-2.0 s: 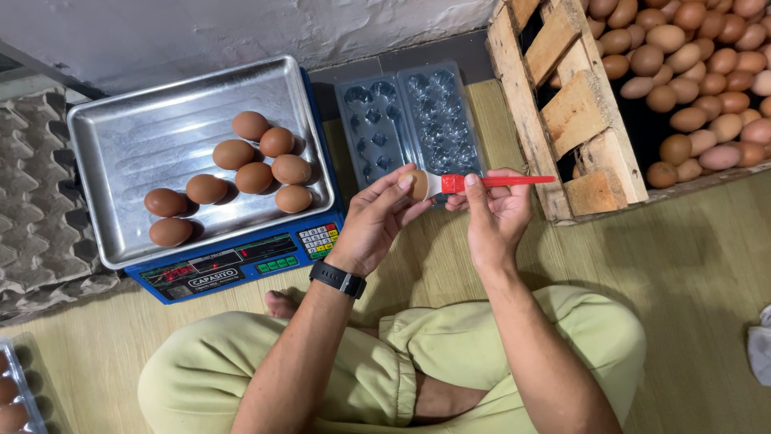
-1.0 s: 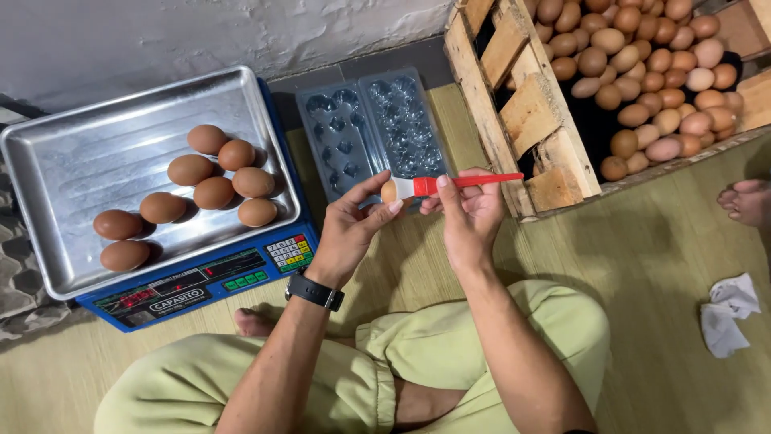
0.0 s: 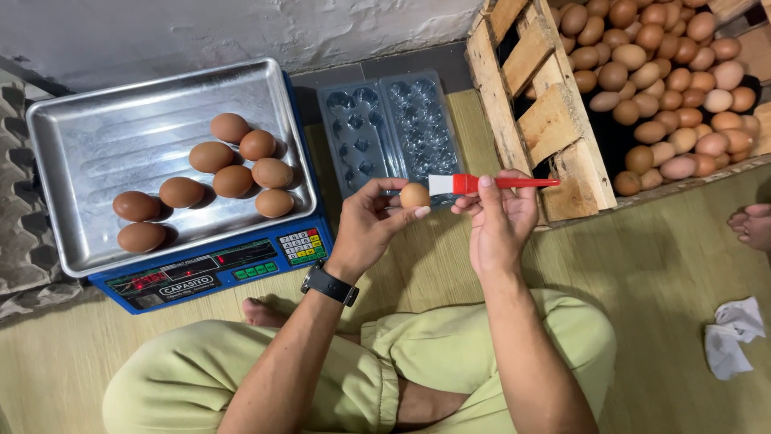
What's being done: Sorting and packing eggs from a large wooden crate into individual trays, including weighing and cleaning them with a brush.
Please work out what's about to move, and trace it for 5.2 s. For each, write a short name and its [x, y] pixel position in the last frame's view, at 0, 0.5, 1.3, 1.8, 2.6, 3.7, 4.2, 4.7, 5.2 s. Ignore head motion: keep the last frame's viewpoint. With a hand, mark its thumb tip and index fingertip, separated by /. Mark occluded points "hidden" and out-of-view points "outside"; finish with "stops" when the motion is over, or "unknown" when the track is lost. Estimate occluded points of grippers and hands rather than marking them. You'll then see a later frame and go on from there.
red brush with white bristles: [485, 183] [475, 188] [477, 184] [470, 186] [468, 187] [447, 195] [460, 190] [462, 193] [496, 183]
light brown egg: [414, 197] [412, 194] [422, 202] [412, 194] [396, 182] [396, 183] [397, 187] [408, 208] [414, 197]
left hand: [423, 213]/[406, 179] [421, 210]/[406, 181] [426, 213]/[416, 182] [419, 207]/[408, 178] [391, 188]/[384, 159] [406, 195]/[389, 163] [408, 200]/[390, 167] [422, 221]/[407, 189] [424, 214]/[407, 181]
right hand: [487, 177]/[502, 171] [465, 180]/[481, 176] [478, 177]/[491, 173] [463, 180]/[479, 175] [463, 180]/[479, 176] [442, 190]/[454, 187] [465, 184]/[466, 187] [450, 192]/[469, 183] [491, 175]/[508, 171]

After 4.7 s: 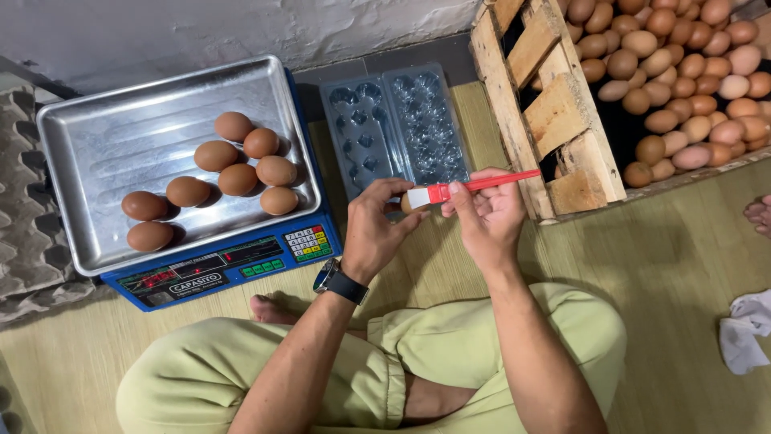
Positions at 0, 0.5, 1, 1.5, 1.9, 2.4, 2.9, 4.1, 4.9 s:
red brush with white bristles: [466, 187] [501, 177] [586, 178] [597, 175] [596, 176] [591, 174] [570, 177] [538, 184] [483, 182]
light brown egg: [412, 203] [417, 191] [466, 177] [461, 181] [461, 179] [463, 180] [456, 184] stops
brown egg: [151, 236] [151, 236] [151, 236] [151, 236] [151, 236] [151, 236] hidden [283, 190] [425, 186]
left hand: [427, 216]/[411, 184] [428, 208]/[410, 176] [474, 192]/[466, 166] [471, 198]/[462, 173] [470, 193]/[457, 173] [480, 195]/[462, 167] [218, 212]/[162, 190] [278, 194]/[285, 187] [435, 206]/[422, 176]
right hand: [454, 186]/[474, 176] [496, 168]/[514, 164] [583, 168]/[598, 171] [598, 166]/[611, 167] [597, 167]/[609, 168] [588, 165]/[604, 168] [569, 169]/[587, 173] [530, 176]/[544, 177] [476, 173]/[494, 169]

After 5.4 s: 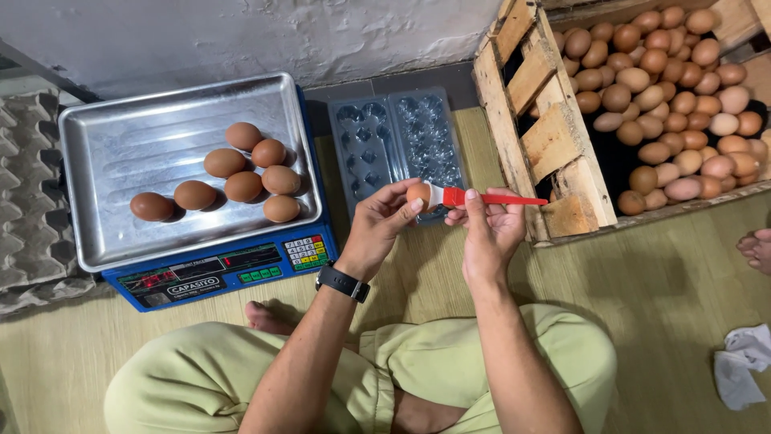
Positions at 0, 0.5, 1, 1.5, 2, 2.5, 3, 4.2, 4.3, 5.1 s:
red brush with white bristles: [479, 198] [480, 199] [509, 194] [481, 198] [482, 199] [509, 191] [482, 198] [490, 196] [484, 196] [499, 193]
left hand: [424, 203]/[420, 178] [418, 198]/[417, 177] [411, 190]/[411, 173] [438, 221]/[422, 188] [428, 209]/[412, 179] [417, 199]/[412, 173] [441, 222]/[425, 186] [439, 215]/[427, 183] [439, 215]/[428, 185] [411, 192]/[408, 169]
right hand: [473, 189]/[491, 187] [473, 191]/[490, 188] [507, 186]/[522, 186] [475, 191]/[492, 187] [476, 190]/[493, 186] [506, 185]/[517, 185] [474, 190]/[492, 187] [487, 188]/[504, 186] [478, 190]/[496, 185] [496, 186]/[513, 185]

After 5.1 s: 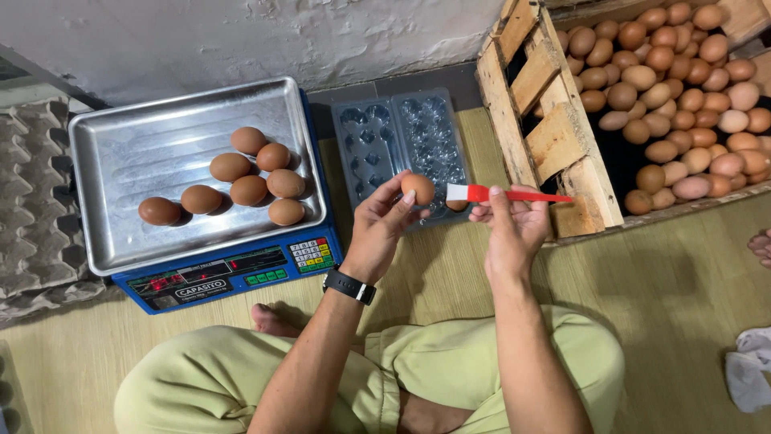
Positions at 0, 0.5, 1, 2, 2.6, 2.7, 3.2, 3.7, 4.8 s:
red brush with white bristles: [502, 194] [483, 199] [488, 199] [490, 197] [460, 204] [462, 204] [495, 195] [480, 203] [556, 193]
brown egg: [417, 189] [438, 210] [427, 195] [431, 200] [422, 191] [422, 192] [420, 197] [428, 214] [422, 198]
left hand: [413, 194]/[411, 171] [443, 220]/[434, 190] [423, 205]/[418, 177] [438, 216]/[426, 183] [430, 204]/[415, 174] [429, 206]/[414, 175] [428, 207]/[414, 179] [442, 224]/[429, 194] [434, 209]/[416, 180]
right hand: [499, 188]/[516, 186] [476, 191]/[493, 187] [480, 191]/[497, 188] [483, 190]/[501, 187] [460, 198]/[465, 198] [463, 196]/[468, 198] [496, 189]/[502, 190] [469, 203]/[490, 193] [555, 185]/[569, 186]

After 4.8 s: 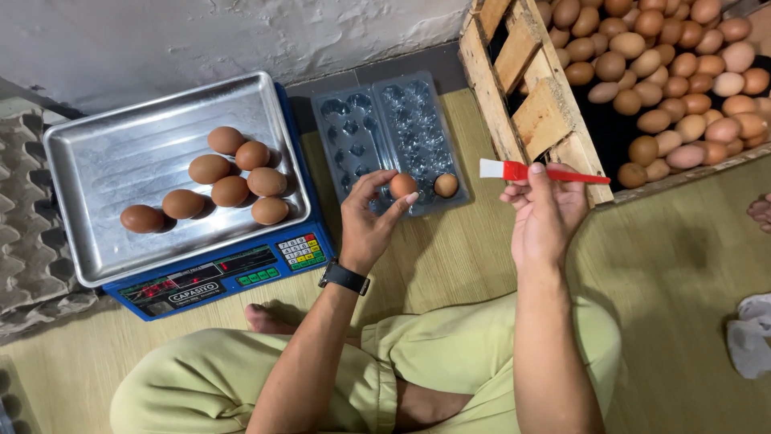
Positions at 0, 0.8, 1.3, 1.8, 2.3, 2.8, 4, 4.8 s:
red brush with white bristles: [538, 172] [546, 175] [536, 175] [526, 179] [512, 189] [500, 189] [458, 202] [464, 196]
brown egg: [402, 187] [421, 191] stops
brown egg: [142, 218] [142, 218] [142, 218] [142, 218] [148, 222] [139, 203] [403, 211] [393, 199]
left hand: [415, 197]/[395, 170] [431, 199]/[419, 185] [433, 204]/[419, 183] [224, 211]/[216, 187] [171, 241]/[148, 201] [159, 214]/[110, 190] [418, 228]/[399, 195] [389, 202]/[388, 176]
right hand: [536, 164]/[551, 164] [547, 166]/[559, 165] [535, 166]/[549, 166] [521, 170]/[537, 174] [505, 181]/[523, 182] [493, 181]/[512, 180] [452, 196]/[468, 187] [458, 191]/[474, 182]

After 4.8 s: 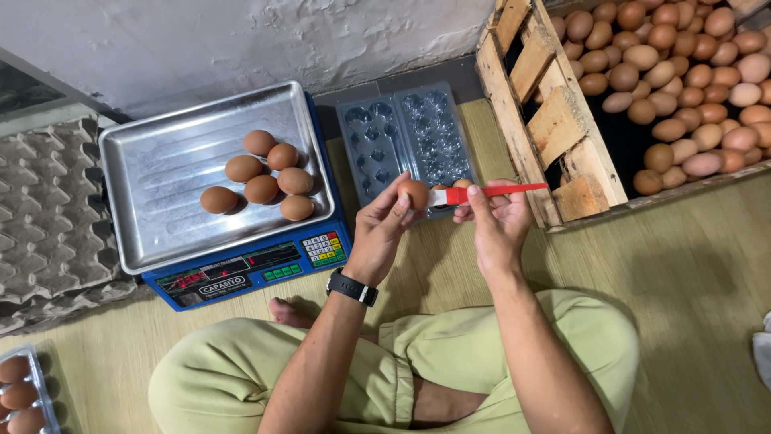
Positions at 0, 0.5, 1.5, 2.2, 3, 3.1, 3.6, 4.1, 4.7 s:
red brush with white bristles: [481, 193] [481, 194] [504, 185] [483, 194] [484, 197] [479, 197] [484, 192] [478, 195] [485, 191]
brown egg: [413, 194] [425, 202] [416, 196] [426, 200] [423, 214] [423, 212] [423, 206] [425, 212] [424, 205]
left hand: [409, 196]/[408, 173] [429, 215]/[419, 185] [400, 195]/[410, 179] [415, 201]/[419, 183] [425, 208]/[427, 192] [422, 208]/[425, 192] [413, 200]/[420, 185] [421, 206]/[422, 194] [406, 197]/[418, 186]
right hand: [475, 187]/[491, 180] [473, 189]/[489, 180] [501, 177]/[516, 172] [477, 189]/[493, 181] [477, 193]/[492, 182] [472, 193]/[487, 183] [476, 189]/[493, 180] [472, 192]/[487, 182] [476, 187]/[491, 179]

